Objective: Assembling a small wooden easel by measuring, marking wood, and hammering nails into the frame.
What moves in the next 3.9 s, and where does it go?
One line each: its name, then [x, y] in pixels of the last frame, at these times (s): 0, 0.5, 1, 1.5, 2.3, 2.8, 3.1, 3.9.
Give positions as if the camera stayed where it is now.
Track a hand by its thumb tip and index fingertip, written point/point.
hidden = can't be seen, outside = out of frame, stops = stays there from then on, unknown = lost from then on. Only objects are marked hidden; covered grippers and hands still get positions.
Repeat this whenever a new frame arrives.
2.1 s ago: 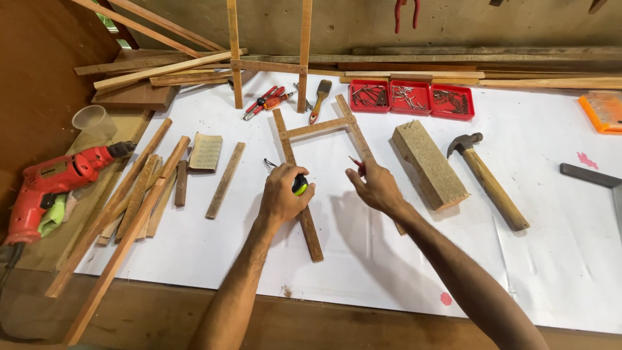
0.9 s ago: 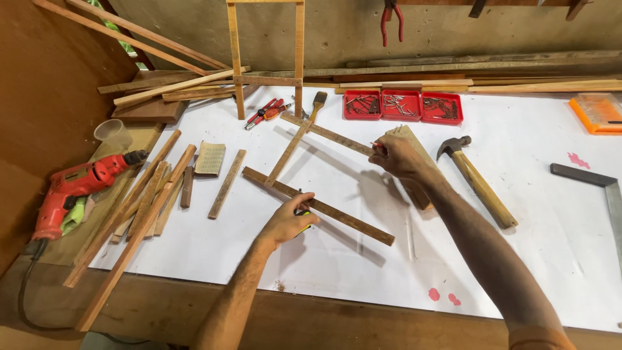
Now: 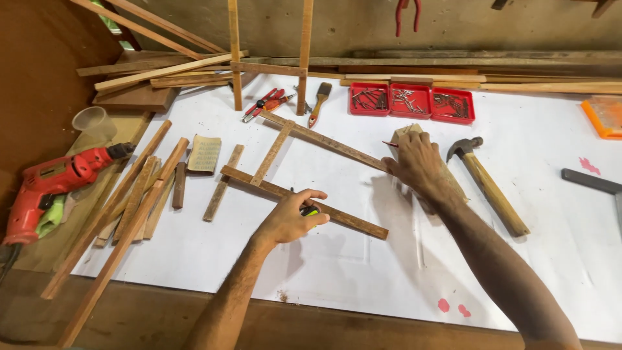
H-shaped wooden frame: [272, 154] [272, 154] [272, 154] [272, 154] [272, 154] [272, 154] [274, 151] [297, 151]
black and green tape measure: [309, 210] [394, 210] [476, 215] [508, 205] [417, 198] [418, 184] [416, 183] [411, 186]
red pencil: [393, 145] [443, 160] [561, 174] [574, 185] [442, 183] [442, 182] [430, 171] [411, 145]
thick wooden block: [426, 167] [435, 170] [542, 181] [553, 190] [550, 180] stops
left hand: [326, 220]/[323, 199] [418, 214]/[412, 201] [509, 213]/[498, 207] [537, 204]/[520, 200] [426, 181]/[411, 184] [355, 238]/[347, 211] [351, 224]/[340, 207] [375, 225]/[365, 209]
right hand: [384, 160]/[400, 152] [427, 178]/[446, 171] [527, 190]/[556, 187] [543, 194]/[569, 196] [419, 207]/[421, 191] [419, 199]/[432, 175] [407, 183]/[421, 160] [409, 153]/[416, 151]

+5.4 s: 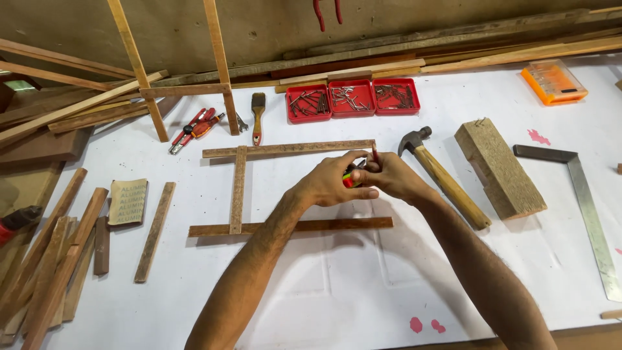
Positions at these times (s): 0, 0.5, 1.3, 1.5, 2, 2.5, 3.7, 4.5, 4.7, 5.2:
black and green tape measure: [352, 176] [345, 141] [342, 118] [344, 126] [344, 138] [334, 144] [319, 144] stops
red pencil: [375, 157] [376, 116] [381, 105] [381, 107] [378, 116] [390, 115] [388, 119] [385, 124] stops
left hand: [376, 198]/[368, 153] [362, 150]/[349, 132] [350, 101]/[332, 104] [353, 113]/[337, 110] [359, 134]/[343, 129] [341, 140]/[334, 139] [323, 144]/[311, 140] [329, 141]/[313, 142] [325, 148]/[314, 145] [326, 149]/[314, 145]
right hand: [354, 177]/[368, 174] [361, 128]/[378, 128] [362, 112]/[376, 116] [363, 123]/[379, 120] [361, 134]/[379, 127] [375, 134]/[390, 128] [374, 136]/[388, 134] [374, 136]/[386, 135] [374, 136]/[386, 135] [372, 136]/[381, 132]

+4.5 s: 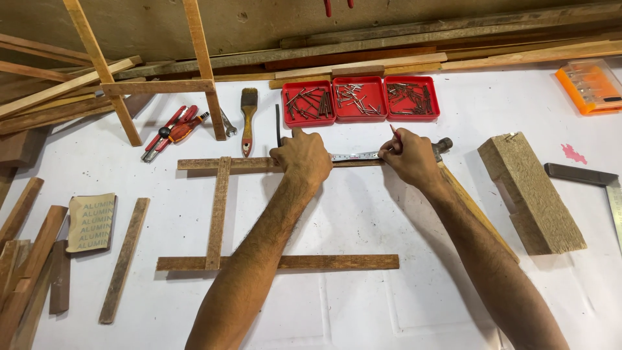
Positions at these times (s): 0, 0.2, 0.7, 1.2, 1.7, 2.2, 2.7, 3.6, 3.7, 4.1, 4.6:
black and green tape measure: [319, 157] [319, 159] [318, 158] [317, 158] [317, 157] [318, 158] [317, 158] [317, 158] [316, 158] [317, 156] [295, 186]
red pencil: [397, 139] [396, 140] [393, 141] [356, 149] [356, 148] [356, 148] [354, 148] [354, 148] [356, 148] [378, 147] [359, 181]
left hand: [328, 157]/[308, 156] [323, 164]/[309, 160] [323, 166]/[310, 160] [324, 166]/[311, 161] [326, 166]/[312, 158] [329, 167]/[313, 159] [330, 167]/[313, 160] [330, 168]/[313, 159] [329, 169]/[313, 160] [326, 166]/[313, 160] [326, 190]/[315, 162]
right hand: [382, 152]/[397, 153] [382, 151]/[396, 154] [379, 152]/[391, 149] [350, 155]/[348, 146] [343, 151]/[342, 153] [344, 153]/[344, 156] [343, 152]/[343, 156] [342, 153]/[342, 157] [343, 153]/[343, 157] [365, 142]/[362, 136] [341, 187]/[340, 175]

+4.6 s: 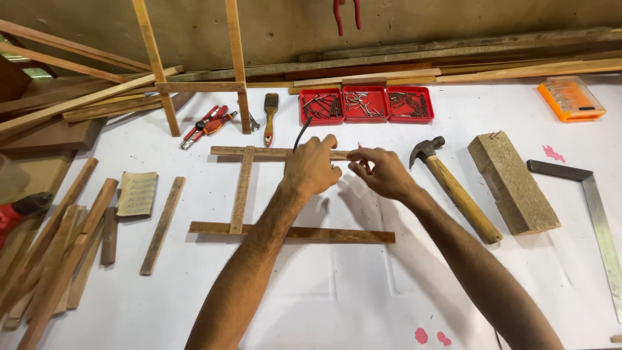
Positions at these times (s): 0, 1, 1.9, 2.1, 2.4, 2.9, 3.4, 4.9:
black and green tape measure: [313, 160] [223, 275] [241, 270] stops
red pencil: [365, 161] [245, 227] [526, 221] [615, 226] outside outside hidden [424, 179]
metal try square: [600, 226] [600, 226] [600, 226] [600, 226] [600, 226] [600, 226] [601, 246] [387, 198]
left hand: [337, 167]/[330, 144] [245, 270]/[231, 239] [498, 256]/[505, 237] [552, 258]/[575, 232] [606, 258]/[616, 231] [599, 258]/[586, 242] [598, 257]/[585, 240] [380, 146]/[370, 128]
right hand: [350, 166]/[350, 157] [252, 256]/[241, 242] [509, 247]/[512, 235] [590, 244]/[595, 233] outside outside outside [415, 179]/[409, 174]

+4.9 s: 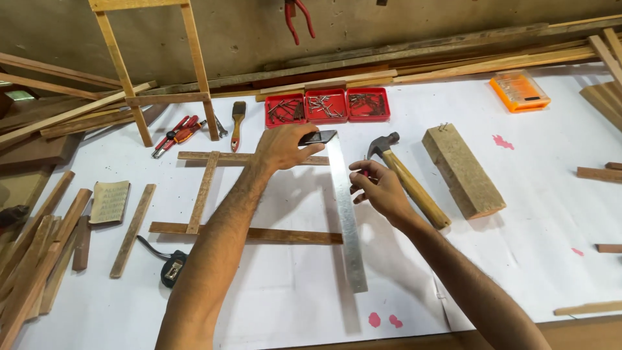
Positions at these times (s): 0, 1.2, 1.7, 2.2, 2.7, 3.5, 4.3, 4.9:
red pencil: [364, 175] [343, 143] [343, 143] [343, 143] [342, 142] [324, 152] [323, 160] [324, 153]
metal try square: [344, 196] [302, 196] stops
left hand: [323, 147]/[315, 131] [295, 162]/[294, 141] stops
right hand: [355, 175]/[351, 171] [332, 161]/[334, 148] [333, 161]/[335, 149] [332, 161]/[335, 148] [331, 160]/[334, 146] [314, 153]/[314, 151] [314, 158]/[312, 155] [315, 152]/[315, 152]

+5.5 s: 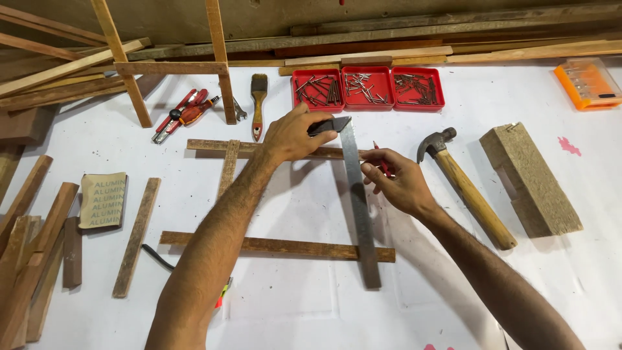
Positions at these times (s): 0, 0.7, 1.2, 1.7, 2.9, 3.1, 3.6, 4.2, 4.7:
red pencil: [382, 162] [485, 211] [513, 246] [493, 237] outside outside hidden hidden [612, 209]
metal try square: [357, 190] [459, 220] [517, 282] [501, 276] outside outside outside outside outside
left hand: [335, 141]/[331, 123] [419, 217]/[411, 193] [452, 267]/[437, 240] [443, 261]/[426, 237] [607, 220]/[609, 191] [608, 218]/[589, 197] [601, 217]/[582, 194] [598, 214]/[587, 193] [595, 212]/[579, 193]
right hand: [365, 168]/[363, 160] [451, 235]/[465, 213] [488, 273]/[497, 253] [469, 265]/[478, 245] outside [615, 216]/outside [603, 215]/[619, 198] [602, 217]/[609, 204] [607, 217]/[616, 205]

